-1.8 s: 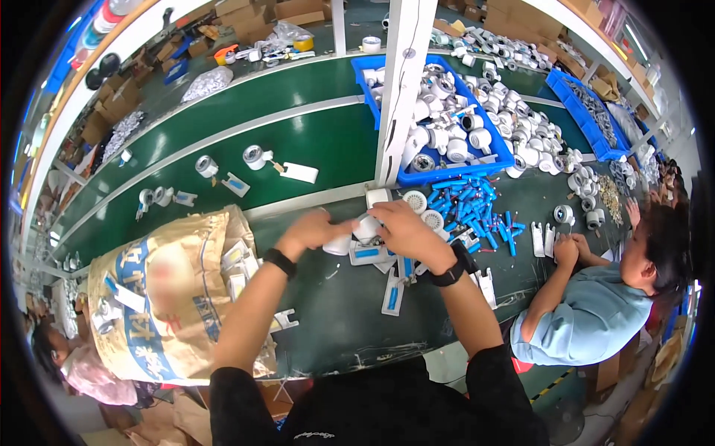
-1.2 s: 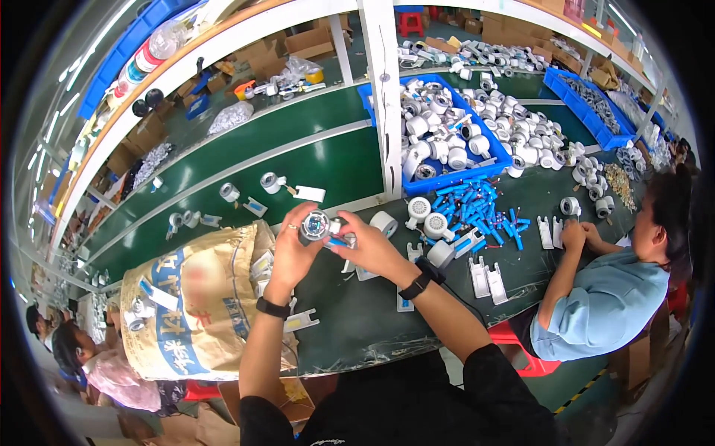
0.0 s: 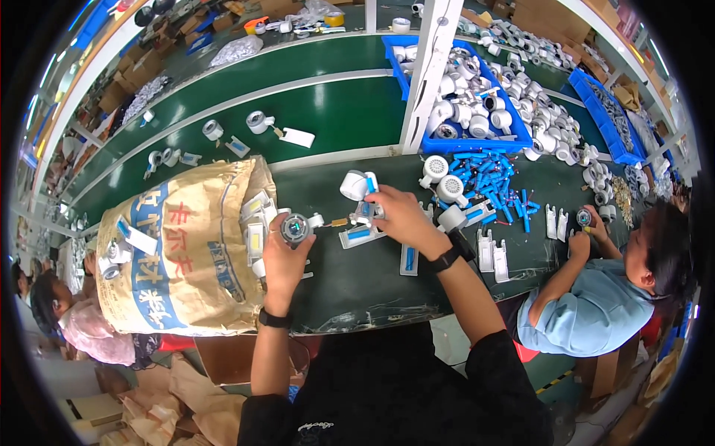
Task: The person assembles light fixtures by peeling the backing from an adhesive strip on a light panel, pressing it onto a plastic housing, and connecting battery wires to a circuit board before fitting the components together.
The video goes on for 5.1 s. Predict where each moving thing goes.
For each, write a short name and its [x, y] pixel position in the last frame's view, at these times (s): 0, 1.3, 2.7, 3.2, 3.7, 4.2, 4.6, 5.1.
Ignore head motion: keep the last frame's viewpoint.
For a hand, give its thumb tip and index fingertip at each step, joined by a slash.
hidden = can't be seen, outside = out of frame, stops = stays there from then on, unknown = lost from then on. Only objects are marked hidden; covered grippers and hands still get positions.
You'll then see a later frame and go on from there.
white round housing with wired battery panel: [296, 229] [316, 184] [320, 97] [319, 107] [309, 108] stops
white round housing with wired battery panel: [366, 206] [354, 208] [309, 139] [321, 134] [313, 137] [289, 139] [284, 140] [280, 143]
left hand: [309, 238]/[286, 214] [333, 187]/[311, 175] [321, 111]/[309, 85] [317, 113]/[313, 108] [307, 125]/[310, 119] [301, 126]/[303, 119] [295, 122]/[295, 115] [293, 125]/[292, 119]
right hand: [380, 222]/[368, 201] [367, 195]/[371, 168] [347, 119]/[338, 116] [335, 123]/[334, 123] [327, 125]/[330, 120] [325, 127]/[329, 123] stops

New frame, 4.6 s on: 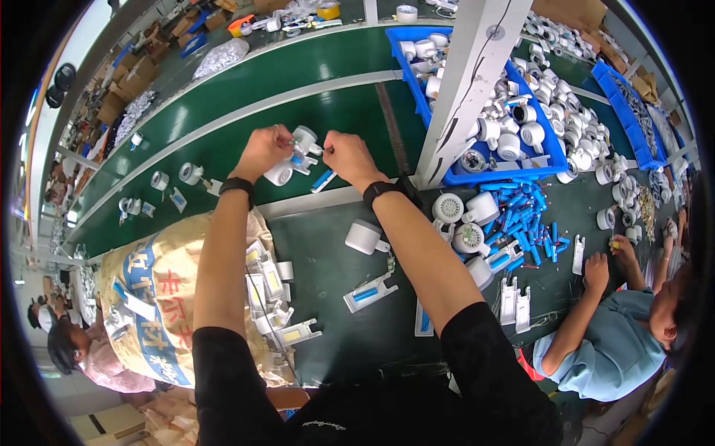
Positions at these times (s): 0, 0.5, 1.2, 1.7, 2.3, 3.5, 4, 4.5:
white round housing with wired battery panel: [304, 140] [302, 141] [296, 138] [291, 136] [246, 149] stops
white round housing with wired battery panel: [279, 172] [276, 175] [206, 196] stops
white round housing with wired battery panel: [363, 237] [363, 237] [363, 237] [363, 237] [348, 235] [304, 122] [297, 127] [281, 140]
white round housing with wired battery panel: [448, 207] [448, 207] [448, 207] [448, 207] [448, 207] [448, 207] [448, 207] [423, 216]
left hand: [291, 148]/[290, 139] [289, 150]/[287, 143] [295, 153]/[292, 128] [284, 128]/[277, 107] [361, 249]/[345, 209] [316, 133]/[295, 113] [310, 138]/[292, 119] [283, 148]/[261, 129]
right hand: [327, 153]/[329, 148] [324, 156]/[326, 150] [327, 177]/[329, 170] [476, 217]/[475, 205] [370, 268]/[377, 246] [336, 141]/[336, 136] [328, 145]/[327, 140] [321, 171]/[317, 148]

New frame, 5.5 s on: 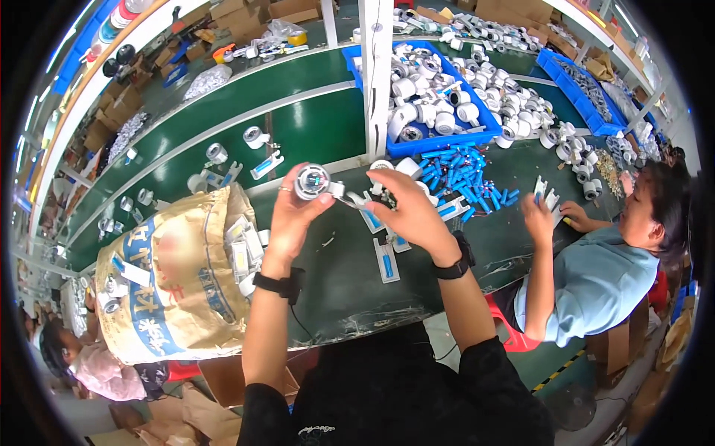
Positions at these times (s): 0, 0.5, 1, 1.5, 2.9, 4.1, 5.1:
white round housing with wired battery panel: [314, 183] [260, 170] [259, 120] [264, 116] [250, 137] [202, 148] [202, 148]
white round housing with wired battery panel: hidden [383, 174] [383, 174] [383, 174] [377, 174] [346, 173] [296, 192]
white round housing with wired battery panel: hidden [406, 171] [406, 171] [406, 171] [406, 171] [406, 171] [331, 201]
left hand: [328, 198]/[309, 167] [273, 179]/[261, 160] [271, 129]/[259, 110] [277, 128]/[262, 120] [272, 145]/[273, 158] [359, 169]/[343, 154] [306, 196]/[289, 177]
right hand: [367, 206]/[370, 170] [311, 200]/[314, 189] [307, 139]/[302, 136] [293, 122]/[294, 124] [389, 191]/[385, 187] [410, 202]/[421, 177] [342, 203]/[330, 195]

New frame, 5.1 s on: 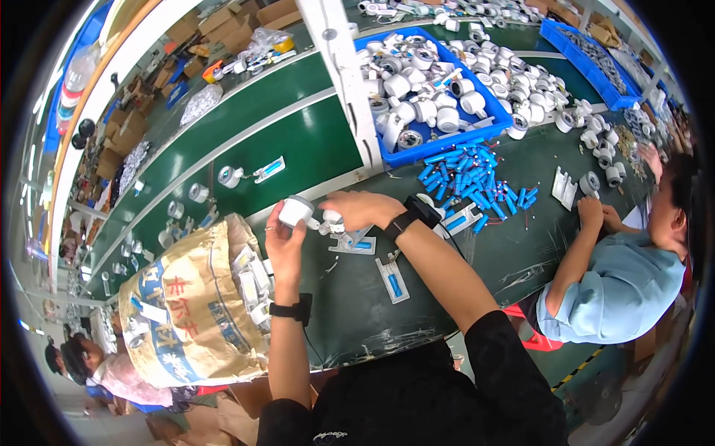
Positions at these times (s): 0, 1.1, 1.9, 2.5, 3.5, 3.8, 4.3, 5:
white round housing with wired battery panel: [296, 213] [290, 200] [277, 157] [283, 155] [279, 155] [273, 159] [239, 176] [239, 176]
white round housing with wired battery panel: [333, 219] [335, 275] [335, 275] [335, 275] [335, 275] [335, 275] [335, 275] [347, 248]
left hand: [302, 221]/[284, 202] [263, 194]/[286, 189] [282, 158]/[272, 150] [286, 167]/[265, 154] [322, 313]/[302, 297] [322, 314]/[303, 299] [301, 306]/[275, 288] [351, 258]/[335, 236]
right hand: [342, 221]/[330, 214] [338, 269]/[332, 245] [307, 162]/[312, 154] [300, 153]/[299, 146] [302, 152]/[302, 144] [298, 154]/[297, 148] [301, 256]/[318, 256] [319, 278]/[321, 277]

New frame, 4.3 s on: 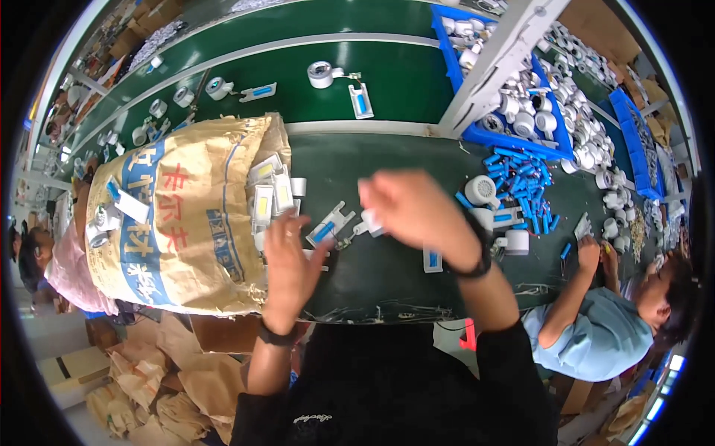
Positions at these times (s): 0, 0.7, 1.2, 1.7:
white round housing with wired battery panel: [372, 222] [399, 197] [386, 108] [390, 43]
left hand: [333, 242]/[314, 212] [404, 209]/[388, 179] [382, 101]/[383, 108] [384, 35]/[383, 43]
right hand: [367, 186]/[381, 193] [358, 217]/[357, 216] [396, 156]/[399, 145] [398, 76]/[402, 76]

